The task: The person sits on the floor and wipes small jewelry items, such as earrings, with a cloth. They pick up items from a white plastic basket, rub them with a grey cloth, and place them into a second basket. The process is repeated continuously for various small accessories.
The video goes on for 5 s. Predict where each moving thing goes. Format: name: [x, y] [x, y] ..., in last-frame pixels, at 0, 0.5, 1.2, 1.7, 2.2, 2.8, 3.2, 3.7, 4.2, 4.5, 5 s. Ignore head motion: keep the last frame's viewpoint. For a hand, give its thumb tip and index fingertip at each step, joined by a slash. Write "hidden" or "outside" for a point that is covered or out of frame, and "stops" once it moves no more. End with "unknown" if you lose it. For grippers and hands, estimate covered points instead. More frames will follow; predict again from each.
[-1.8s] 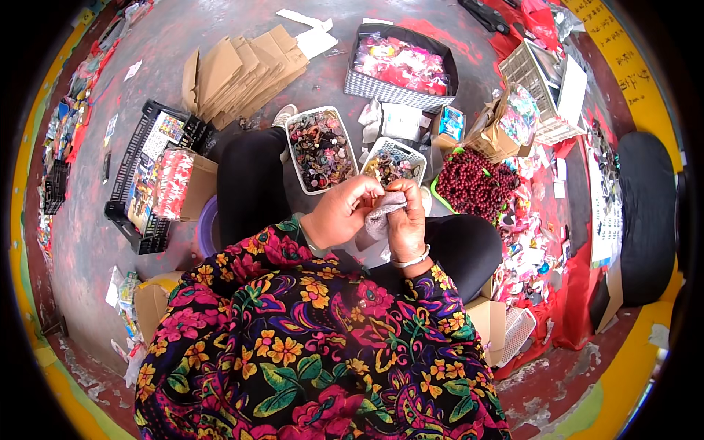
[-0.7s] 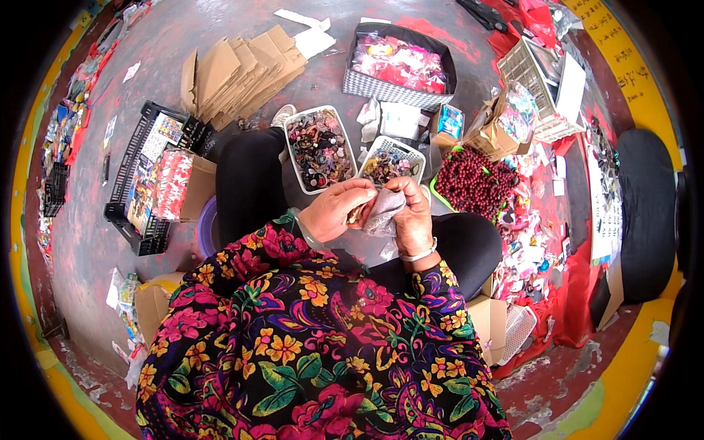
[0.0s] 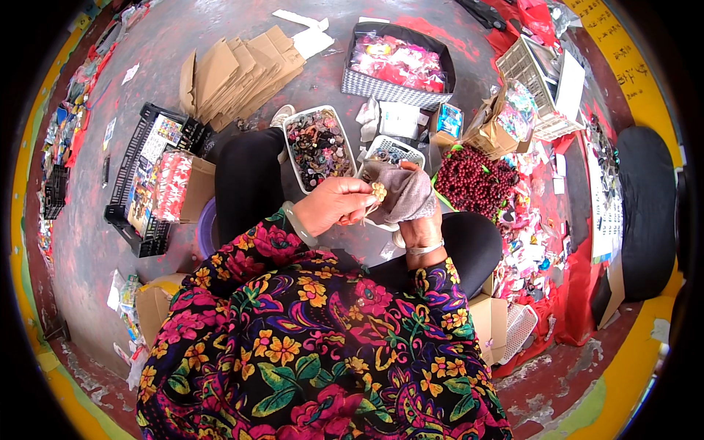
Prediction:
grey cloth: [404, 191] [380, 214] [407, 193] [359, 215] [388, 206] [397, 200] [378, 204] [385, 208] [401, 195] stops
cream hair tie with yellow flower: [376, 196] [363, 190] [345, 182] [356, 188] [375, 175] [361, 163] [370, 174] [372, 176] [359, 178] stops
left hand: [370, 199]/[374, 204] [370, 206]/[374, 205] [343, 161]/[354, 169] [353, 168]/[372, 177] [376, 191]/[375, 184] [353, 167]/[352, 164] [370, 189]/[370, 185] [370, 190]/[369, 187] [352, 177]/[354, 167] [358, 181]/[361, 173] [357, 173]/[356, 175]
right hand: [414, 178]/[405, 166] [387, 208]/[385, 195] [424, 176]/[416, 169] [367, 206]/[363, 186] [398, 184]/[398, 172] [411, 179]/[406, 169] [384, 195]/[391, 174] [394, 194]/[391, 182] [420, 185]/[413, 167] stops

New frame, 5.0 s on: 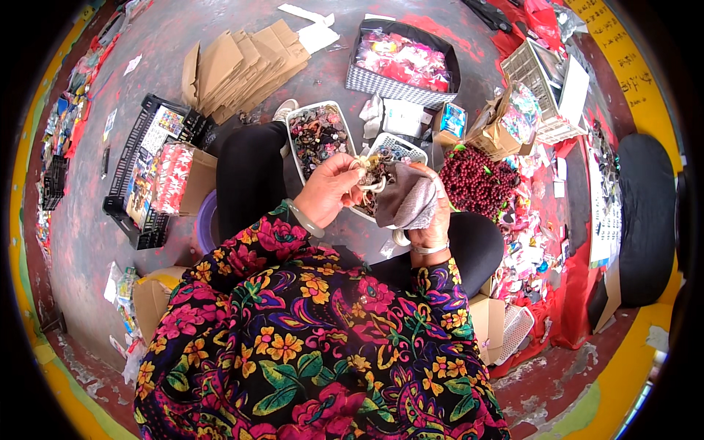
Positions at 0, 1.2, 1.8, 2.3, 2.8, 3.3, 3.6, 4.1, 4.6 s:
grey cloth: [407, 198] [399, 215] [385, 211] [394, 215] [392, 222] [398, 221] [402, 220] stops
cream hair tie with yellow flower: [366, 174] [373, 198] [364, 210] [365, 170] [375, 182] [377, 179] [383, 184] [376, 182] [369, 174]
left hand: [362, 171]/[360, 172] [371, 192]/[374, 190] [377, 197]/[379, 194] [354, 166]/[360, 168] [371, 191]/[374, 184] [364, 185]/[371, 178] [370, 188]/[373, 181] [355, 167]/[361, 172] [339, 151]/[346, 155]
right hand: [424, 180]/[416, 164] [401, 192]/[394, 187] [387, 194]/[389, 193] [404, 204]/[390, 196] [393, 189]/[388, 184] [402, 195]/[401, 187] [420, 184]/[409, 186] stops

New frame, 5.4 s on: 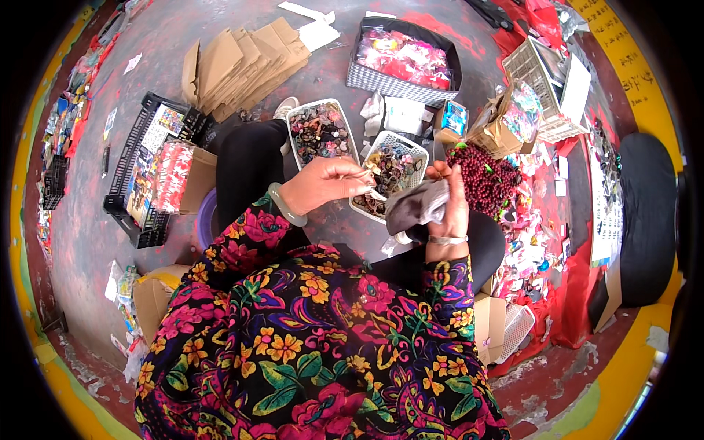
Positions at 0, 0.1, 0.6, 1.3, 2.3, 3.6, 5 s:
grey cloth: [418, 206] [427, 191] [367, 209] [389, 210] [409, 192] [386, 209] [397, 203]
left hand: [360, 181]/[370, 184] [352, 174]/[364, 179] [360, 186]/[379, 179] [381, 214]/[391, 215] [353, 162]/[364, 167] [380, 215]/[384, 209] [366, 184]/[375, 178]
right hand: [453, 168]/[438, 164] [469, 171]/[455, 160] [375, 196]/[370, 168] [401, 191]/[395, 174] [449, 178]/[432, 168] [397, 183]/[387, 193] [412, 174]/[408, 171]

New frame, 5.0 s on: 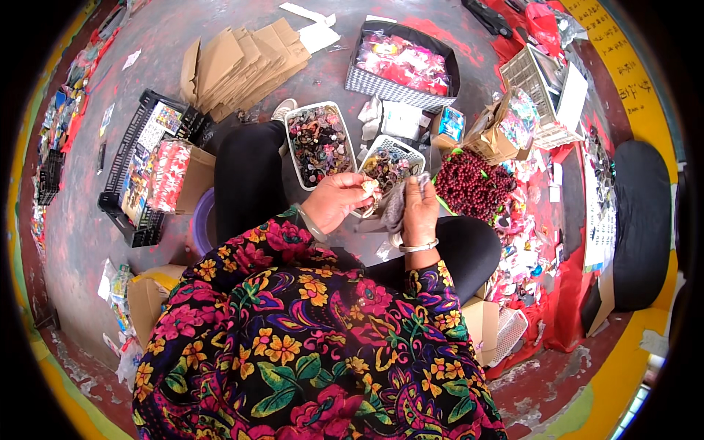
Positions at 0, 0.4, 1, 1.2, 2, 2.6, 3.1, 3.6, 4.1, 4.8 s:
grey cloth: [395, 208] [371, 209] [381, 220] [392, 213] [454, 211] [447, 206] [421, 207] [414, 205] [413, 208] [408, 210]
cream hair tie with yellow flower: [370, 191] [372, 198] [375, 209] [371, 203] [397, 176] hidden hidden hidden hidden hidden
left hand: [365, 188]/[374, 182] [372, 210]/[379, 205] [370, 212]/[380, 208] [370, 201]/[379, 199] [396, 177]/[396, 176] [382, 152]/[384, 152] [314, 152]/[311, 149] [334, 164]/[348, 142] [338, 167]/[345, 162] [320, 133]/[318, 127]
right hand: [410, 179]/[406, 176] [374, 192]/[371, 189] [390, 187]/[377, 193] [408, 181]/[395, 187] [479, 186]/[465, 185] [465, 181]/[450, 185] [433, 177]/[420, 184] [422, 179]/[412, 187] [421, 182]/[411, 190] [419, 177]/[408, 182]

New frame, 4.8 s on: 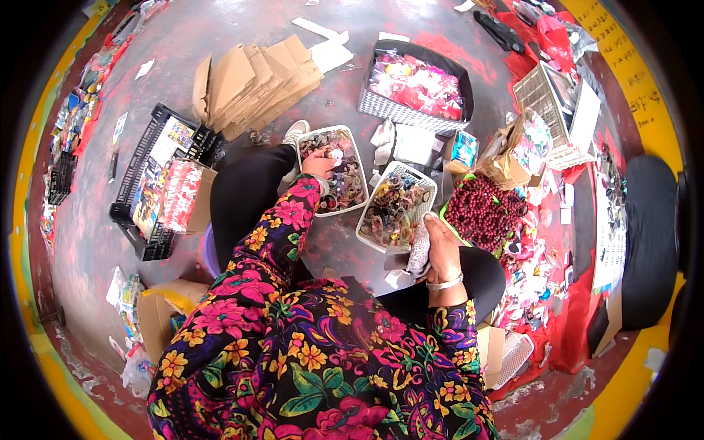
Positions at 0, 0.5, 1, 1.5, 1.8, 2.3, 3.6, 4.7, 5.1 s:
grey cloth: [418, 249] [422, 241] [426, 209] [413, 166] [422, 176] [423, 189] [446, 172] [419, 223] [431, 185]
dark hair tie with white and brown charms: [334, 156] [350, 176] [370, 187] [411, 148] [417, 157] [426, 160] hidden hidden hidden
left hand: [333, 158]/[331, 152] [339, 161]/[365, 153] [383, 167]/[394, 165] [420, 152]/[421, 143] [429, 166]/[427, 157] [423, 164]/[425, 155] [423, 159]/[425, 161] [414, 180]/[416, 176] [417, 158]/[417, 153]
right hand: [430, 215]/[419, 219] [436, 210]/[424, 215] [467, 185]/[446, 175] [426, 149]/[428, 136] [439, 152]/[438, 158] [448, 156]/[439, 157] [477, 159]/[467, 153] [419, 222]/[409, 201] [417, 170]/[421, 154]

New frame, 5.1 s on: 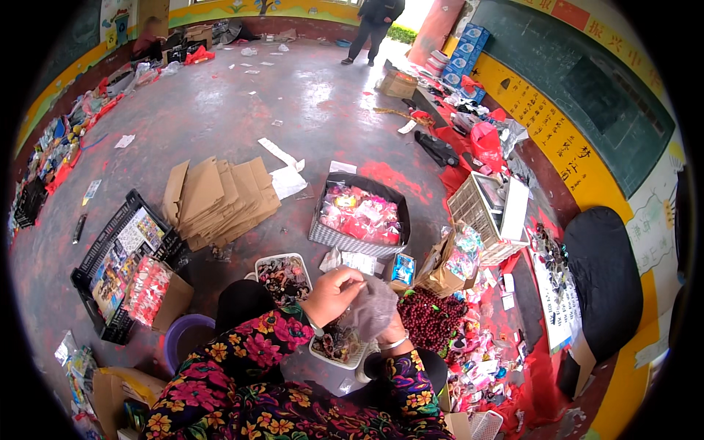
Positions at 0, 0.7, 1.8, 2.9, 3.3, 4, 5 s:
dark hair tie with white and brown charms: hidden [346, 295] [366, 286] [352, 290] [353, 305] [359, 313] hidden
left hand: [361, 287]/[362, 283] [354, 275]/[359, 281] [352, 271]/[364, 271] [353, 279]/[358, 281] [361, 289]/[362, 291] [368, 304]/[364, 309] [355, 285]/[353, 290]
right hand: [362, 296]/[364, 283] [392, 287]/[389, 289] [384, 289]/[378, 283] [380, 291]/[376, 280] [375, 295]/[370, 285] [387, 295]/[377, 290] [371, 294]/[365, 284]

